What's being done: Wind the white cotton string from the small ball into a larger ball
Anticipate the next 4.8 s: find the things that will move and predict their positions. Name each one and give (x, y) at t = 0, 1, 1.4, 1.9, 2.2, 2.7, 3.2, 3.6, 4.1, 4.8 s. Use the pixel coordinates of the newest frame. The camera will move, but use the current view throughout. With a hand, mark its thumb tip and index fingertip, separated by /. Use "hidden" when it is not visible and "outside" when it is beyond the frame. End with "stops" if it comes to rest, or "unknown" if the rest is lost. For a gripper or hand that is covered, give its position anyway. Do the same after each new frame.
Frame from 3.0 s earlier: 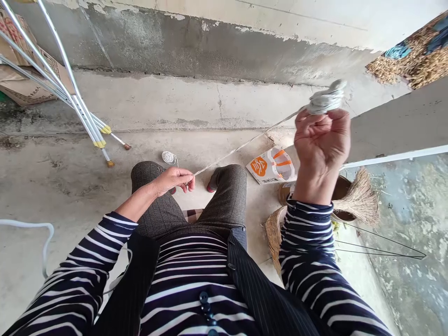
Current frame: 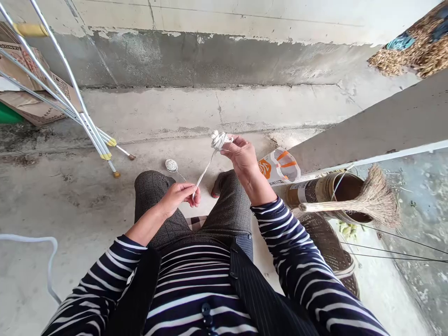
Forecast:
larger ball of white string: (221, 141) (204, 180) (221, 159) (291, 122) (367, 98) (319, 104) (217, 146) (219, 151) (230, 159) (220, 163)
left hand: (201, 188)/(200, 197) (201, 174)/(199, 182) (200, 175)/(200, 182) (199, 177)/(198, 182) (198, 182)/(199, 187) (208, 182)/(210, 187) (211, 160)/(211, 150) (211, 160)/(209, 170) (202, 174)/(197, 184) (198, 181)/(197, 188)
right hand: (221, 145)/(224, 138) (204, 188)/(206, 168) (221, 165)/(225, 154) (288, 132)/(300, 119) (347, 111)/(356, 88) (302, 120)/(311, 106) (220, 151)/(223, 144) (222, 155)/(223, 148) (232, 163)/(229, 153) (224, 169)/(220, 157)

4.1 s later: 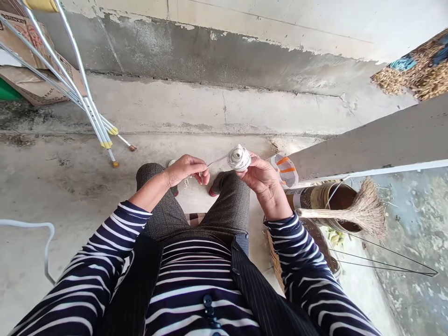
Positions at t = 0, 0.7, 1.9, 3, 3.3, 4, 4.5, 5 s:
larger ball of white string: (239, 158) (231, 161) (231, 152) (202, 180) (204, 180) (310, 132) (325, 131) (255, 147)
left hand: (209, 170)/(203, 180) (202, 177)/(201, 184) (210, 176)/(208, 175) (199, 167)/(198, 175) (207, 173)/(202, 178) (195, 171)/(192, 174) (216, 130)/(215, 137) (198, 149)/(203, 142)
right hand: (241, 162)/(239, 152) (235, 167)/(231, 154) (235, 156)/(237, 152) (208, 186)/(203, 174) (204, 186)/(203, 173) (306, 141)/(319, 129) (316, 140)/(328, 126) (256, 153)/(260, 142)

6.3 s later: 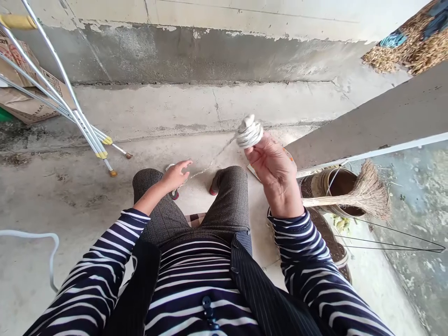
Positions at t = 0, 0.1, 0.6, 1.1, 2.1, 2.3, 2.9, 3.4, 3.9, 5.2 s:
larger ball of white string: (249, 133) (232, 142) (217, 150) (230, 135) (290, 91) (243, 122) (218, 138) (210, 148) (218, 153) (204, 184)
left hand: (191, 173)/(195, 166) (200, 166)/(203, 155) (213, 160)/(210, 168) (207, 186)/(207, 190) (188, 179)/(190, 181) unknown
right hand: (250, 136)/(255, 125) (232, 147)/(234, 137) (218, 153)/(219, 147) (234, 138)/(236, 129) (292, 100)/(303, 68) (243, 129)/(243, 116) (219, 143)/(219, 135) (211, 153)/(212, 144) (222, 157)/(220, 148) (206, 189)/(203, 180)

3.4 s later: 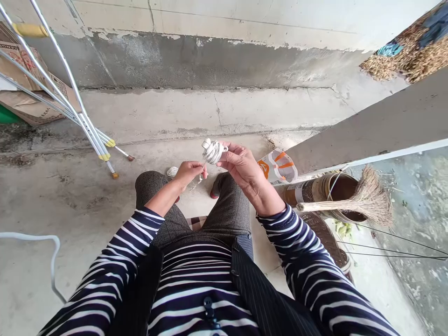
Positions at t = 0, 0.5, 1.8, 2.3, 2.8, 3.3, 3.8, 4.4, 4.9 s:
larger ball of white string: (214, 151) (222, 156) (206, 187) (205, 182) (208, 179) (207, 183) (206, 190) (210, 170) (211, 162)
left hand: (205, 169)/(206, 175) (203, 163)/(204, 169) (188, 151)/(188, 159) (195, 175)/(195, 182) (198, 190)/(198, 184) (199, 181)/(200, 183) (204, 174)/(204, 180) (204, 190)/(202, 199) (202, 186)/(201, 194)
right hand: (215, 156)/(215, 147) (225, 160)/(223, 151) (208, 191)/(205, 182) (205, 188)/(203, 174) (210, 181)/(211, 171) (209, 183)/(213, 178) (208, 194)/(208, 187) (211, 173)/(214, 168) (211, 165)/(216, 157)

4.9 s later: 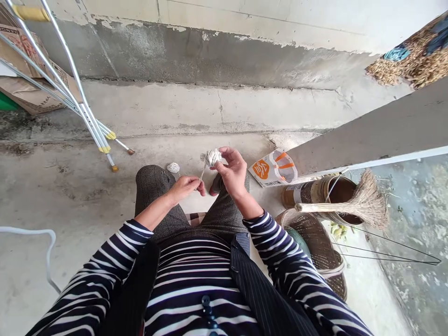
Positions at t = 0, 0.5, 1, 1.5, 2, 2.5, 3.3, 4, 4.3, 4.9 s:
larger ball of white string: (214, 158) (206, 170) (203, 184) (203, 179) (203, 175) (204, 170) (202, 166) (208, 160) (237, 134) (437, 31)
left hand: (203, 181)/(202, 189) (199, 181)/(199, 191) (201, 172)/(201, 179) (200, 170)/(199, 178) (202, 166)/(198, 175) (200, 165)/(203, 170) (204, 168)/(202, 169) (195, 163)/(196, 168) (195, 165)/(195, 168) (194, 170)/(192, 174)
right hand: (214, 161)/(219, 152) (212, 174)/(203, 167) (206, 188)/(207, 173) (206, 180)/(206, 172) (201, 181)/(202, 164) (202, 175)/(206, 164) (200, 173)/(204, 159) (208, 164)/(207, 156) (236, 143)/(236, 131) (427, 58)/(442, 36)

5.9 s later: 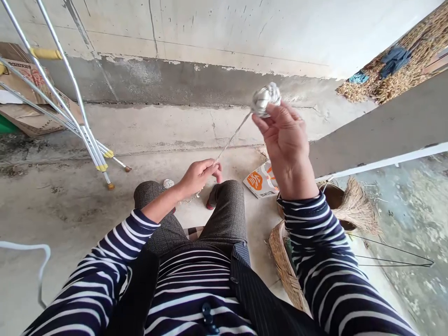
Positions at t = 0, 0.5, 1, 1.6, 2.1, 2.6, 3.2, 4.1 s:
larger ball of white string: (266, 99) outside (368, 8) (319, 19) (207, 119) (217, 119) (224, 129) (210, 139)
small ball of white string: (169, 184) (177, 198) (186, 213) (191, 220) stops
left hand: (220, 165)/(219, 176) (191, 172)/(192, 178) (222, 121)/(216, 135) (179, 155)/(180, 159) (205, 130)/(205, 122) (197, 168)/(194, 179) (196, 174)/(194, 189) (208, 145)/(207, 156)
right hand: (267, 105)/(265, 99) (397, 25)/outside unknown

